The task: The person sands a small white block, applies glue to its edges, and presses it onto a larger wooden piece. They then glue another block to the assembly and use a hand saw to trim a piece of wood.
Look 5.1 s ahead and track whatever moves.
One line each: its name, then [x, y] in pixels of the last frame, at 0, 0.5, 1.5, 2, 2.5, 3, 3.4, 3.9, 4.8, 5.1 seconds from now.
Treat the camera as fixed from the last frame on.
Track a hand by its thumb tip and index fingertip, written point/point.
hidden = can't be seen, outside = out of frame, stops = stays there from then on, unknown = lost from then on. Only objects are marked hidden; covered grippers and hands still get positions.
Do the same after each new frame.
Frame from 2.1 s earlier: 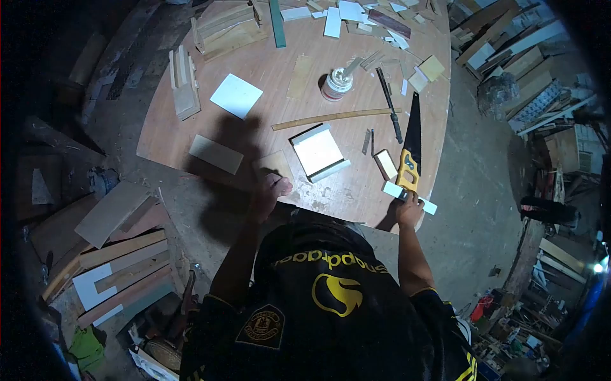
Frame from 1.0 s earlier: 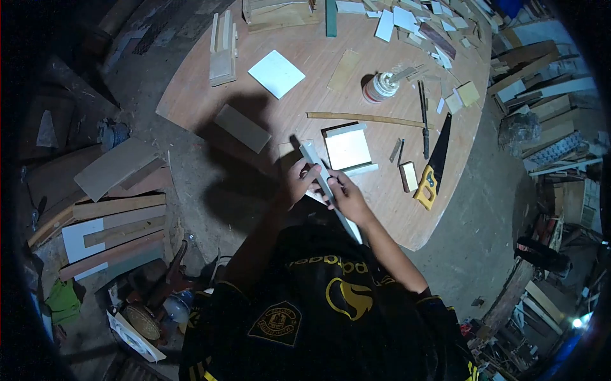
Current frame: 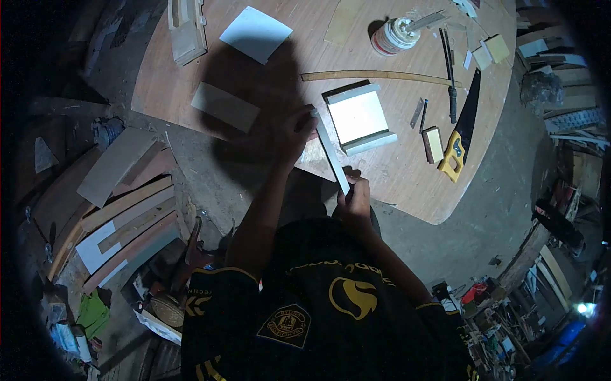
long white wood strip: [329, 151] [333, 145] [337, 147] [337, 145] [313, 161] [367, 161] [445, 190] [455, 220] [448, 198] [448, 199]
hand saw with yellow handle: [462, 131] [462, 131] [462, 131] [462, 131] [462, 131] [462, 131] [464, 128] [487, 165] [500, 228] [492, 222]
left hand: [315, 121]/[314, 113] [319, 116]/[315, 110] [326, 117]/[320, 108] [326, 117]/[319, 108] [309, 154]/[301, 148] [374, 152]/[368, 141] [441, 207]/[449, 169] [457, 227]/[464, 208] [460, 209]/[469, 198] [460, 210]/[467, 200]
right hand: [343, 193]/[347, 177] [346, 188]/[350, 176] [348, 186]/[354, 178] [348, 185]/[352, 178] [345, 203]/[347, 195] [430, 191]/[436, 179] [453, 176]/[460, 165] [477, 205]/[485, 204] [500, 245]/[502, 240] [493, 244]/[495, 236]

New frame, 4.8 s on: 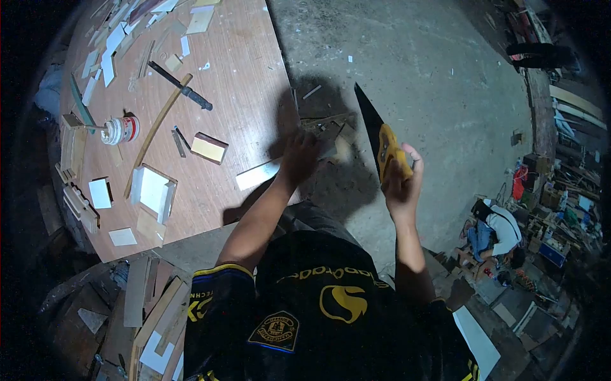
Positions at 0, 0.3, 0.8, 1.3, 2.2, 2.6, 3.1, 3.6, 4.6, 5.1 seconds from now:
hand saw with yellow handle: [380, 135] [353, 142] [339, 147] [335, 146] [339, 144] [354, 175] [380, 226] [361, 174] [350, 158] [350, 151]
right hand: [396, 161]/[399, 149] [376, 173]/[378, 155] [361, 176]/[363, 158] [351, 170]/[353, 155] [349, 176]/[351, 159] [359, 217]/[363, 197] [394, 283]/[398, 269] [372, 219]/[380, 199] [363, 196]/[366, 175] [359, 192]/[364, 170]

